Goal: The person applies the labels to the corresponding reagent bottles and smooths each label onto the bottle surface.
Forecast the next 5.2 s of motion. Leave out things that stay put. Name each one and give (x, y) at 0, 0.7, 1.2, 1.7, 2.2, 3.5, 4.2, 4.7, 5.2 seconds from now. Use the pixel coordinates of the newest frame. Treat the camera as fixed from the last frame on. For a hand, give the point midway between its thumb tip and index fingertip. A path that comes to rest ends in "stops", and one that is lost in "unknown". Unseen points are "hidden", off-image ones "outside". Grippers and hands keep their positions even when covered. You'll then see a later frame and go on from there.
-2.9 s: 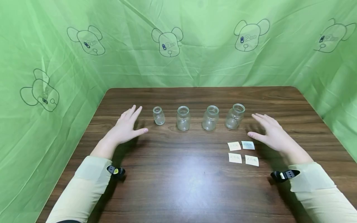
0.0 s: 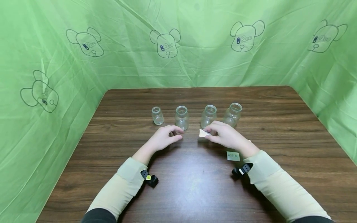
small white handwritten label: (204, 133) (192, 134) (190, 134) (189, 137) (189, 137) (195, 133) (211, 128) (223, 127) (226, 126)
pale blank label backing paper: hidden hidden hidden hidden hidden (177, 135) (159, 135) (155, 139) (155, 139)
left hand: (181, 135) (187, 139) (187, 140) (188, 139) (187, 139) (170, 139) (152, 141) (146, 139) (152, 133)
right hand: (205, 135) (193, 136) (191, 137) (188, 140) (190, 138) (202, 133) (218, 129) (230, 128) (235, 127)

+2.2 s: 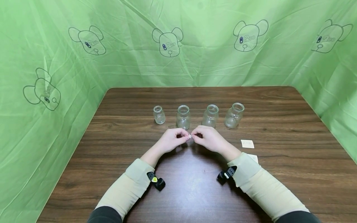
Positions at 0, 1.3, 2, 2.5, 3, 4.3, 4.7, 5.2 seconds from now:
small white handwritten label: (190, 136) (197, 133) (212, 128) (225, 127) (228, 126) (230, 126) stops
pale blank label backing paper: hidden (178, 134) (160, 134) (157, 138) stops
left hand: (188, 139) (171, 139) (154, 140) (148, 138) (154, 132) (214, 131) (227, 131) (231, 127)
right hand: (191, 138) (204, 133) (219, 129) (232, 128) (237, 128) (238, 127) (238, 127) (235, 130)

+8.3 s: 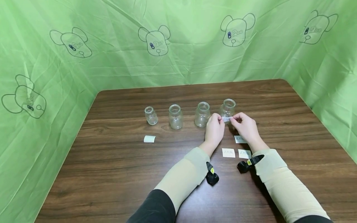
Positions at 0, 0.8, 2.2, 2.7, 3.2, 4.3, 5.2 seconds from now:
left hand: (222, 120) (222, 119) (225, 113) (223, 115) (224, 114) (222, 117) (214, 129)
right hand: (232, 120) (233, 118) (234, 112) (231, 114) (233, 112) (238, 120) (239, 139)

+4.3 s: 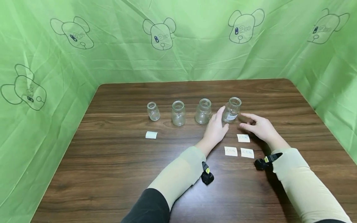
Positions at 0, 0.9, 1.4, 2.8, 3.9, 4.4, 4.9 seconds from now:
small white handwritten label: (243, 138) (243, 138) (241, 136) (210, 131) (207, 127) (208, 126) (210, 125)
pale blank label backing paper: hidden hidden hidden hidden (202, 128) (191, 126) (177, 127)
left hand: (226, 115) (217, 127) (213, 129) (209, 132) (197, 130) (187, 128) (170, 129)
right hand: (241, 118) (242, 138) (241, 136) (210, 132) (214, 130) (216, 128) (218, 127)

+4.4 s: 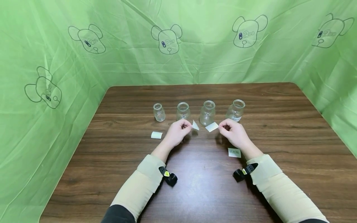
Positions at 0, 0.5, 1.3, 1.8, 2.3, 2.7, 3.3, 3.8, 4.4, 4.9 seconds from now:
pale blank label backing paper: (195, 126) (181, 126) (163, 130) (157, 134) stops
left hand: (191, 128) (175, 129) (155, 133) (149, 137) (147, 134) (160, 127) (196, 127) (210, 125) (207, 122) (207, 120)
right hand: (220, 128) (222, 128) (222, 128) (224, 128) (224, 128) (223, 128) (219, 125) (215, 127) (213, 127) (215, 123)

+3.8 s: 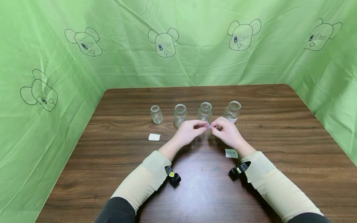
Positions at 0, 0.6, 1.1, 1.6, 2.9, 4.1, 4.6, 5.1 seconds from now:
left hand: (207, 126) (204, 123) (204, 122) (203, 123) (201, 121) (201, 114) stops
right hand: (212, 128) (210, 128) (212, 124) (213, 123) (211, 120) (210, 114) stops

